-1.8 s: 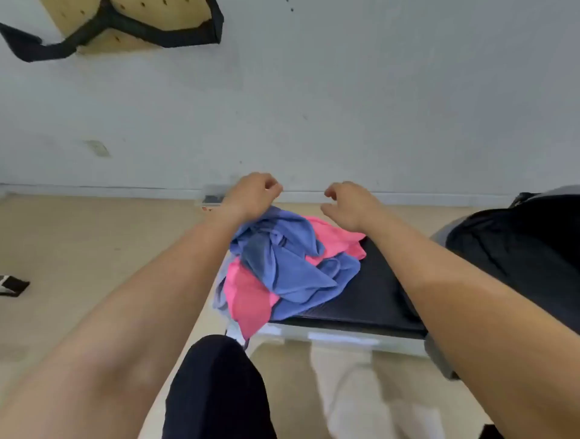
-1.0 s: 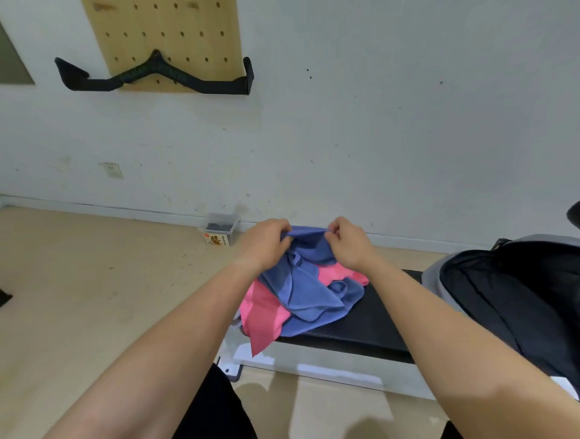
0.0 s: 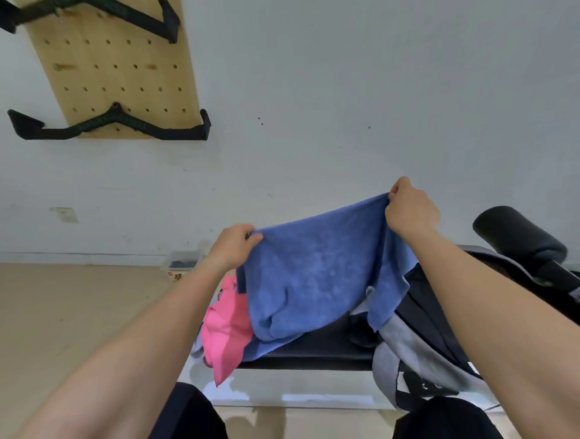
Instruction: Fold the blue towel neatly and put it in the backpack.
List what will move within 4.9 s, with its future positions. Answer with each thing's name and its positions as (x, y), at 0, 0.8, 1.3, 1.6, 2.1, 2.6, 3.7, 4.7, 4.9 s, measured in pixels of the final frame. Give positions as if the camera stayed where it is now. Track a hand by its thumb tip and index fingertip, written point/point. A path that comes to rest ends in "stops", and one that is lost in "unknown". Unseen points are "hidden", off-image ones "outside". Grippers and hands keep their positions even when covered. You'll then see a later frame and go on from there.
blue towel: (322, 270) (315, 304) (302, 304) (306, 301) (310, 299) (317, 305) (323, 305) stops
left hand: (258, 235)/(248, 246) (300, 288)/(293, 293) (295, 291)/(296, 289) (276, 295)/(281, 292) (282, 305)/(279, 302) (312, 292)/(317, 278) (305, 290)/(313, 290) (324, 302)/(318, 301) (319, 295)/(323, 295)
right hand: (401, 200)/(399, 196) (321, 287)/(318, 284) (301, 294)/(299, 293) (320, 284)/(319, 287) (329, 282)/(327, 286) (323, 295)/(317, 271) (332, 293)/(335, 296) (325, 301)/(325, 301) (330, 289)/(330, 291)

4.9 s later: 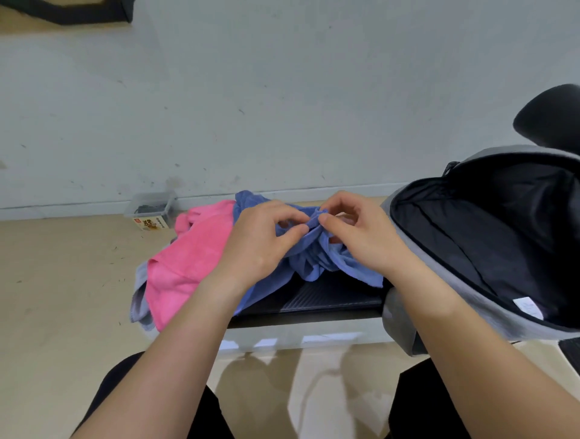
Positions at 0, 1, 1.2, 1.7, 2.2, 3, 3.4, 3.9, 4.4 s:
blue towel: (314, 244) (328, 195) (293, 198) (320, 162) (325, 191) (322, 133) (311, 224) (285, 225) (287, 244)
left hand: (305, 227)/(311, 226) (267, 146)/(271, 141) (216, 129)/(225, 128) (157, 121)/(174, 122) (198, 167)/(208, 167) (159, 9)/(167, 19) (191, 98)/(192, 104) (235, 170)/(232, 167) (260, 214)/(257, 208)
right hand: (321, 216)/(321, 219) (388, 39)/(380, 45) (390, 45)/(385, 51) (447, 18)/(433, 32) (448, 73)/(436, 83) outside (419, 79)/(414, 86) (359, 176)/(355, 180) (338, 219)/(331, 205)

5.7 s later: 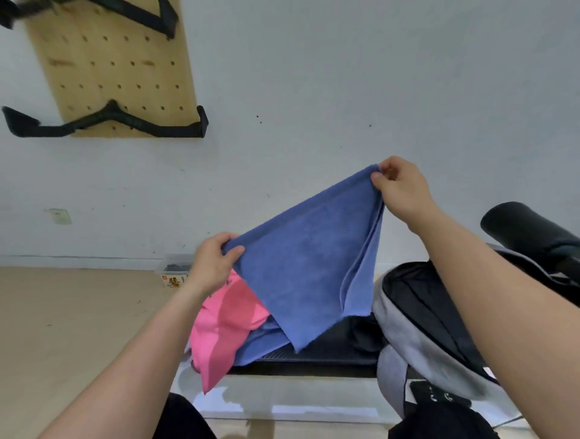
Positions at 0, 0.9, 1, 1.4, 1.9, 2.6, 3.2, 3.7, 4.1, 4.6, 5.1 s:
blue towel: (313, 258) (309, 319) (307, 320) (297, 327) (293, 323) (305, 294) (335, 316) (334, 318) stops
left hand: (242, 249)/(244, 249) (306, 258)/(308, 260) (302, 260)/(307, 262) (296, 259)/(298, 264) (278, 261)/(285, 266) (259, 220)/(265, 227) (288, 207)/(292, 215) (312, 254)/(305, 252) (318, 262)/(313, 255) (350, 388)/(345, 356) (326, 353)/(332, 346)
right hand: (376, 173)/(372, 176) (314, 265)/(313, 264) (311, 267)/(310, 265) (304, 284)/(288, 271) (322, 293)/(317, 280) (348, 236)/(349, 234) (373, 211)/(360, 203) (359, 249)/(351, 242) (358, 264)/(349, 256) (371, 353)/(353, 350) (366, 366)/(367, 360)

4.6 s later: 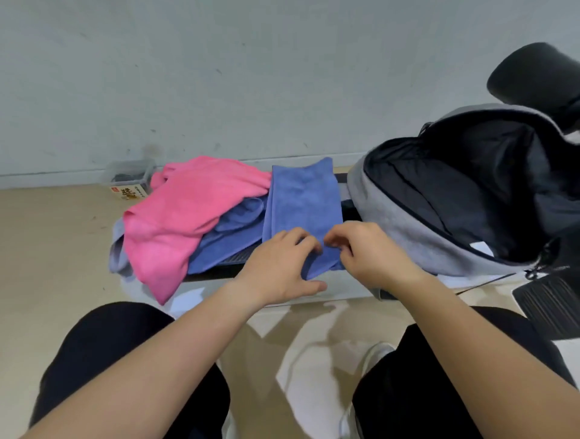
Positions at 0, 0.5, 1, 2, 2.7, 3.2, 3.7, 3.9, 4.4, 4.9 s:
blue towel: (304, 213) (305, 216) (306, 221) (303, 223) (298, 217) (299, 219) (301, 222) (300, 222) (300, 220) (302, 232)
left hand: (323, 286)/(317, 253) (294, 253)/(300, 245) (289, 251)/(299, 242) (282, 242)/(266, 235) (276, 227)/(268, 228) (275, 247)/(257, 245) (264, 260)/(267, 253) (279, 280)/(271, 259) (257, 269)/(265, 261) (277, 263)/(273, 261)
right hand: (347, 247)/(326, 245) (341, 261)/(343, 254) (344, 262)/(347, 248) (321, 260)/(309, 255) (314, 243)/(304, 238) (303, 264)/(294, 244) (327, 298)/(325, 264) (335, 275)/(327, 264) (333, 265)/(319, 253) (343, 260)/(333, 262)

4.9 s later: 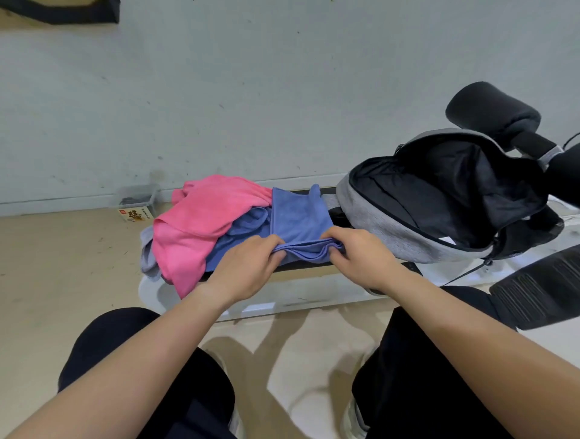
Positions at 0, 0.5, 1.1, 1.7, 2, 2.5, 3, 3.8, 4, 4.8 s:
blue towel: (302, 226) (305, 225) (303, 228) (299, 219) (300, 219) (307, 224) (304, 226) (311, 227) (310, 228) (304, 212)
left hand: (282, 251)/(279, 251) (292, 242)/(279, 235) (284, 230)/(277, 227) (275, 199)/(274, 190) (282, 217)/(277, 201) (286, 227)/(290, 221) (300, 217)/(291, 195) (304, 220)/(296, 210) (306, 225)/(295, 206) (300, 206)/(289, 192)
right hand: (334, 247)/(327, 248) (340, 216)/(336, 220) (325, 249)/(327, 236) (314, 196)/(315, 177) (318, 199)/(320, 188) (324, 210)/(322, 207) (311, 223)/(310, 204) (316, 199)/(308, 187) (308, 205)/(305, 195) (317, 203)/(312, 180)

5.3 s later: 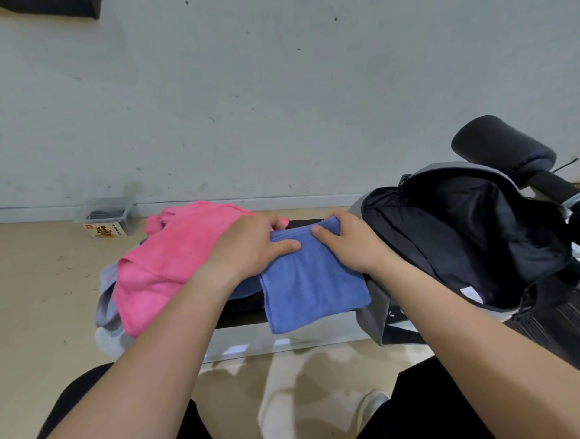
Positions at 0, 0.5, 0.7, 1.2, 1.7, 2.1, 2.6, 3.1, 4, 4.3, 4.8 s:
blue towel: (314, 277) (303, 266) (305, 270) (304, 265) (305, 272) (309, 276) (312, 284) (305, 277) (310, 279) (310, 281) (307, 291)
left hand: (297, 243)/(285, 233) (288, 241)/(286, 223) (297, 265)/(288, 231) (283, 259)/(283, 241) (267, 256)/(279, 251) (280, 271)/(286, 256) (289, 302)/(286, 289) (253, 291)/(276, 284) (304, 272)/(299, 260) (303, 279)/(296, 258) (302, 298)/(295, 280)
right hand: (313, 226)/(322, 232) (315, 229)/(323, 224) (312, 241)/(315, 231) (325, 266)/(326, 240) (336, 255)/(329, 247) (332, 269)/(332, 255) (331, 305)/(341, 286) (346, 285)/(337, 285) (315, 258)/(311, 258) (311, 267)/(310, 259) (318, 296)/(318, 270)

